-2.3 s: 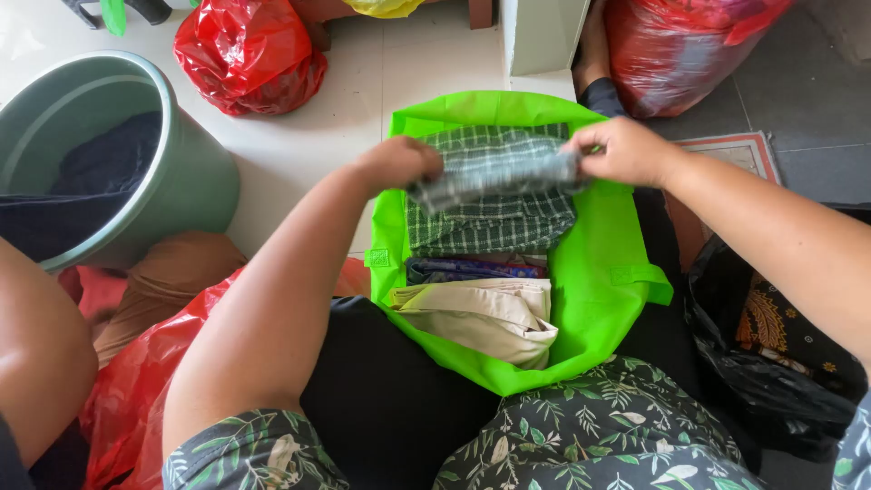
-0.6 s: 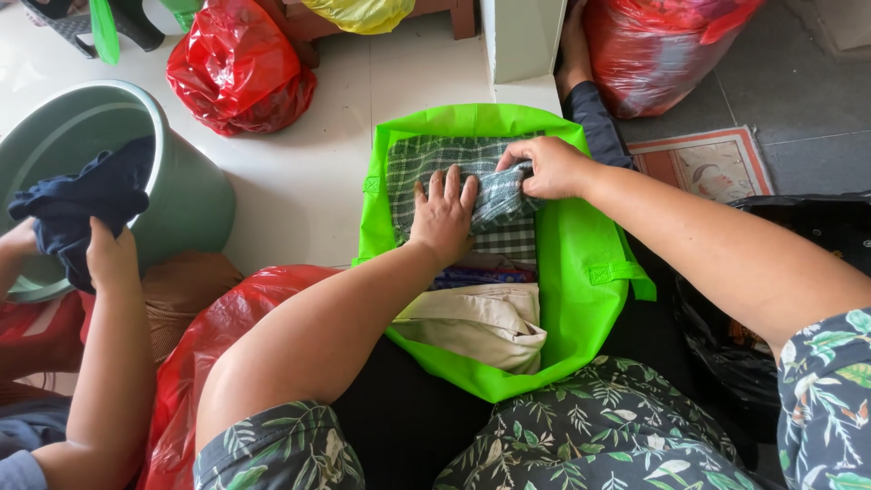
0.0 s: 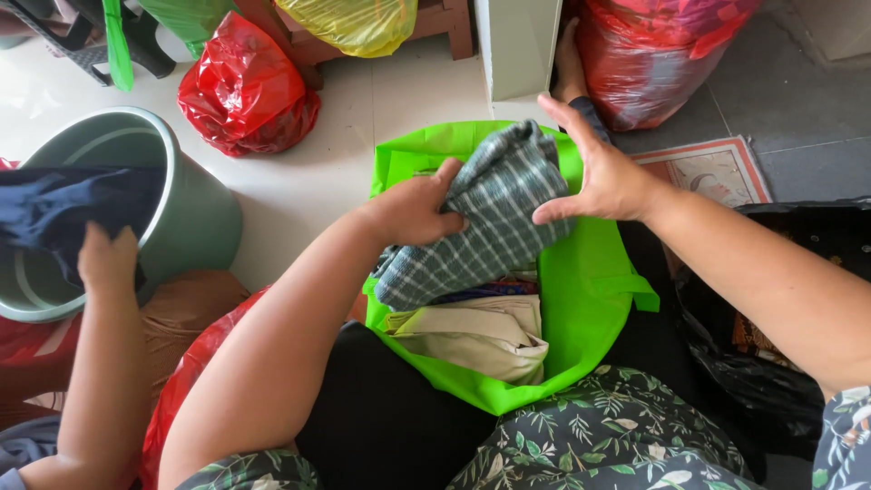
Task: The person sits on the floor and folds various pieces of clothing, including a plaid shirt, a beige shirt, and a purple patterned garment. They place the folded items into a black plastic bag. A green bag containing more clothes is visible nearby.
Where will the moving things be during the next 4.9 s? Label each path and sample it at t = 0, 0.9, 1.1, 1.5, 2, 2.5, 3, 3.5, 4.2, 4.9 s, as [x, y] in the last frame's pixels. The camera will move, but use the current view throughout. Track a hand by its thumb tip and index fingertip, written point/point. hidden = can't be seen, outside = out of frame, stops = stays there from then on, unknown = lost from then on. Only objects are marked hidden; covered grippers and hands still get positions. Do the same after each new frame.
teal plaid shirt: [476, 220] [514, 240] [539, 234] [709, 232] outside outside outside [850, 386] [785, 407] [765, 406]
black plastic bag: [776, 313] [776, 313] [776, 313] [776, 313] [776, 313] [764, 362] [825, 363] [825, 370] [840, 390] [842, 390]
left hand: [466, 227]/[458, 182] [465, 253]/[474, 204] [477, 264]/[485, 201] [579, 258]/[612, 199] [650, 296]/[658, 253] [715, 438]/[744, 433] [744, 489]/outside outside outside outside
right hand: [534, 226]/[541, 93] [529, 258]/[500, 188] [535, 259]/[514, 196] [648, 252]/[583, 175] outside outside outside [863, 408]/[855, 372] [737, 415]/[744, 366] [747, 440]/[739, 389]

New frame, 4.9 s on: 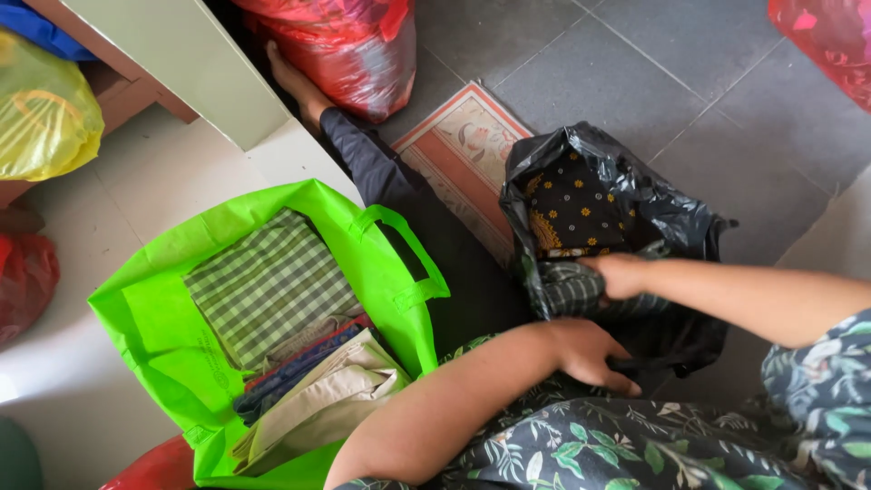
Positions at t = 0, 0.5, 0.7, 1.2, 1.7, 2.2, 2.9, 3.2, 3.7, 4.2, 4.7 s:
teal plaid shirt: [592, 286] [605, 291] [606, 294] [603, 320] [601, 304] [601, 289] [588, 289] [596, 282] [589, 292] stops
black plastic bag: [615, 248] [613, 243] [616, 247] [612, 261] [610, 251] [614, 256] [611, 250] [606, 254] [615, 241] [465, 229] [465, 229]
left hand: [634, 388]/[633, 361] [602, 356]/[623, 348] [601, 352]/[624, 347] [603, 369]/[626, 361] [618, 383]/[631, 368] [548, 299]/[553, 279] [534, 298]/[526, 244] [533, 290]/[520, 233] [509, 264]/[500, 216] [511, 273]/[511, 230] [270, 346]/[269, 340]
right hand: [602, 314]/[579, 279] [589, 306]/[572, 278] [586, 303]/[571, 280] [578, 291]/[572, 279] [583, 280]/[586, 273] [600, 299]/[588, 272] [592, 310]/[590, 265] [573, 317]/[558, 283] [611, 167]/[646, 100] [559, 165]/[547, 135] [343, 294]/[315, 275]

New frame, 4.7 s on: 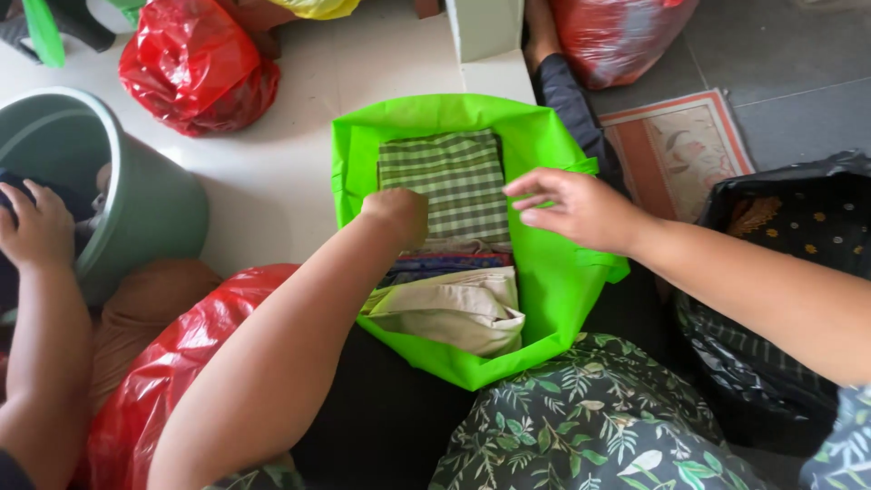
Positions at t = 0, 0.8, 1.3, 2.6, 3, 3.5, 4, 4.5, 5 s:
beige shirt with black lettering: [452, 310] [452, 310] [452, 310] [448, 295] [441, 322] [431, 314] [443, 295] [444, 302] [446, 306]
bright green tote bag: [470, 242] [458, 214] [456, 222] [448, 209] [452, 218] [459, 214] [456, 204] [462, 212] [462, 212]
left hand: [414, 229]/[412, 224] [370, 181]/[361, 166] [348, 176]/[351, 149] [367, 261]/[379, 221] [364, 267]/[373, 222] [361, 264]/[371, 224] [368, 270]/[374, 251] [399, 283]/[402, 253] [387, 310]/[400, 261]
right hand: [528, 218]/[511, 187] [466, 117]/[461, 61] [477, 185]/[502, 156] [444, 294]/[445, 236] [450, 328]/[439, 278] [454, 321]/[417, 270] [456, 281]/[446, 247] [497, 316]/[493, 260] [510, 344]/[492, 326]

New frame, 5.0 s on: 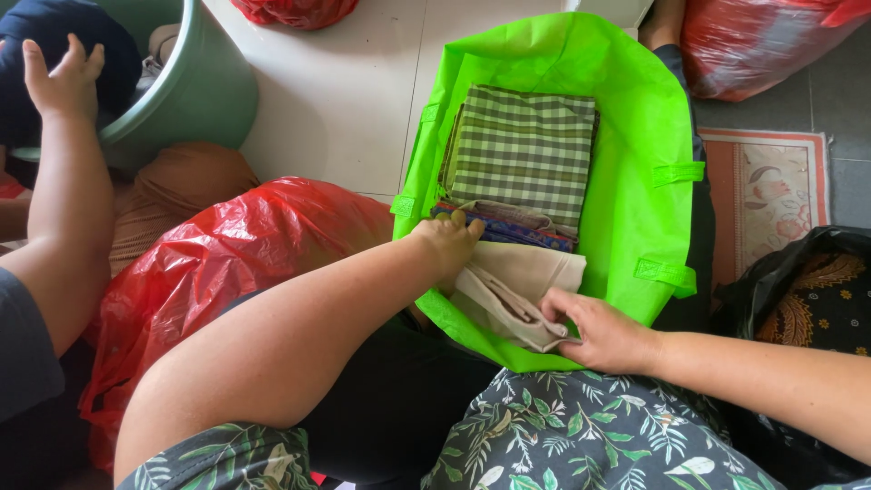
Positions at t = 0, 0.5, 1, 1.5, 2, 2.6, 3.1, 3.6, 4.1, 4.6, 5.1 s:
beige shirt with black lettering: [514, 291] [514, 301] [519, 313] [541, 245] [563, 129] [559, 145] [571, 203] [574, 163] [594, 177] [588, 167] [580, 177]
left hand: [441, 276]/[466, 230] [463, 304]/[479, 243] [471, 310]/[487, 283] [490, 217]/[499, 191] [497, 131]/[506, 90] [508, 159]/[503, 130] [571, 309]/[576, 252] [635, 204]/[572, 147] [563, 199]/[574, 158] [498, 141]/[508, 117] [614, 168]/[567, 134]
right hand: [565, 347]/[552, 324] [548, 325]/[536, 274] [555, 338]/[534, 300] [620, 275]/[599, 223] [664, 140]/[644, 94] [606, 209]/[605, 181] [582, 214]/[592, 211] [572, 224]/[576, 182] [565, 232]/[601, 159] [673, 155]/[651, 142] [549, 245]/[591, 149]

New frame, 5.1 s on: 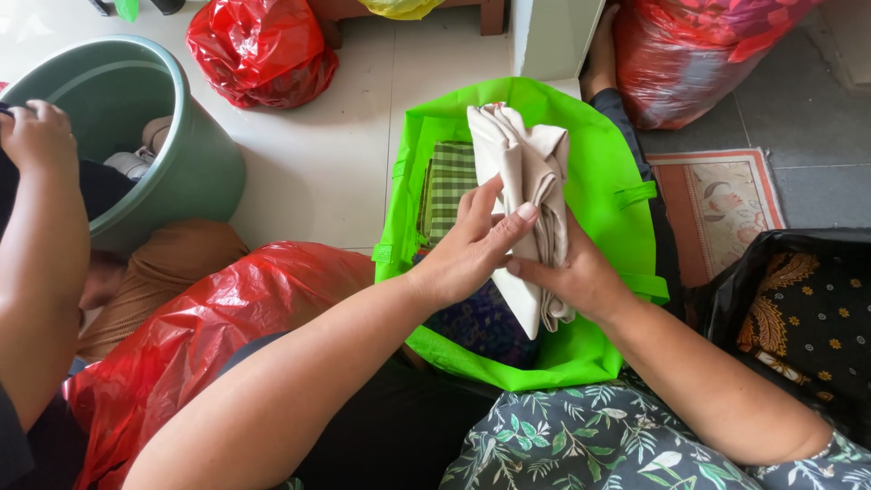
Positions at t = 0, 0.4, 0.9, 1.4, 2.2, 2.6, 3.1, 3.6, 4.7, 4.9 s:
beige shirt with black lettering: [524, 211] [507, 238] [530, 222] outside outside outside [852, 356] [837, 332] [842, 321] [842, 321]
black plastic bag: [792, 333] [792, 333] [792, 333] [792, 333] [792, 333] outside [868, 370] outside [857, 363] [822, 364]
left hand: [534, 202]/[504, 176] [477, 251]/[490, 126] [533, 238]/[516, 209] outside outside [815, 289]/[812, 269] [762, 272]/[801, 228] [767, 275]/[821, 229] [760, 275]/[811, 230] [755, 273]/[805, 227]
right hand: [504, 274]/[528, 186] [529, 290]/[510, 239] [560, 288]/[566, 214] [833, 369]/[845, 280] outside outside outside/[842, 354] [843, 348]/[837, 347] outside outside

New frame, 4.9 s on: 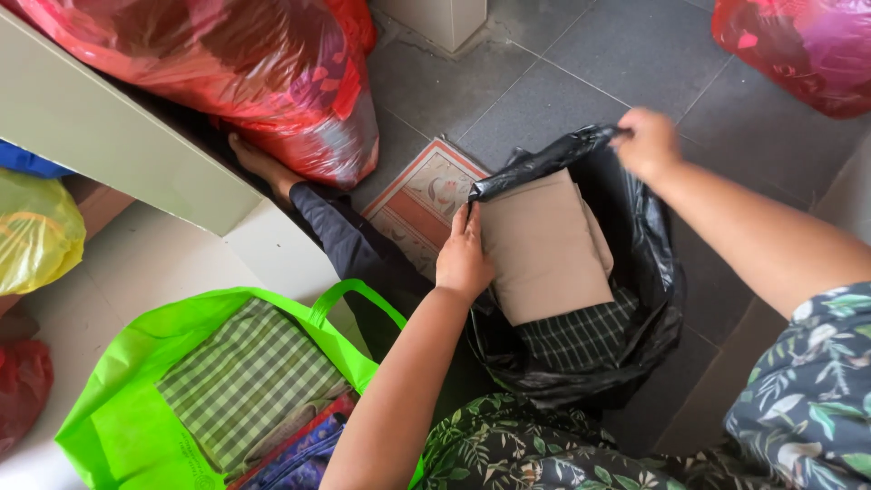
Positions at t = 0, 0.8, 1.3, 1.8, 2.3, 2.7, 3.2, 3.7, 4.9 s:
beige shirt with black lettering: [544, 248] [551, 239] [557, 237] [561, 234] [556, 235] [559, 232] [565, 234] [552, 237] [552, 237]
black plastic bag: [574, 269] [578, 252] [576, 252] [579, 253] [577, 255] [576, 251] [581, 256] [575, 251] [575, 251]
left hand: [480, 257]/[476, 203] [477, 256]/[470, 198] [476, 259]/[470, 201] [474, 261]/[475, 204] [471, 260]/[468, 203] [468, 264]/[467, 202] [463, 267]/[462, 208] [468, 263]/[475, 206] [232, 401]/[240, 362]
right hand: [616, 142]/[619, 125] [508, 252]/[503, 206] [511, 251]/[512, 209] [514, 250]/[521, 211] [518, 223]/[542, 184] [516, 261]/[498, 206] [510, 235]/[517, 194] [541, 170]/[548, 121] [302, 392]/[242, 345]

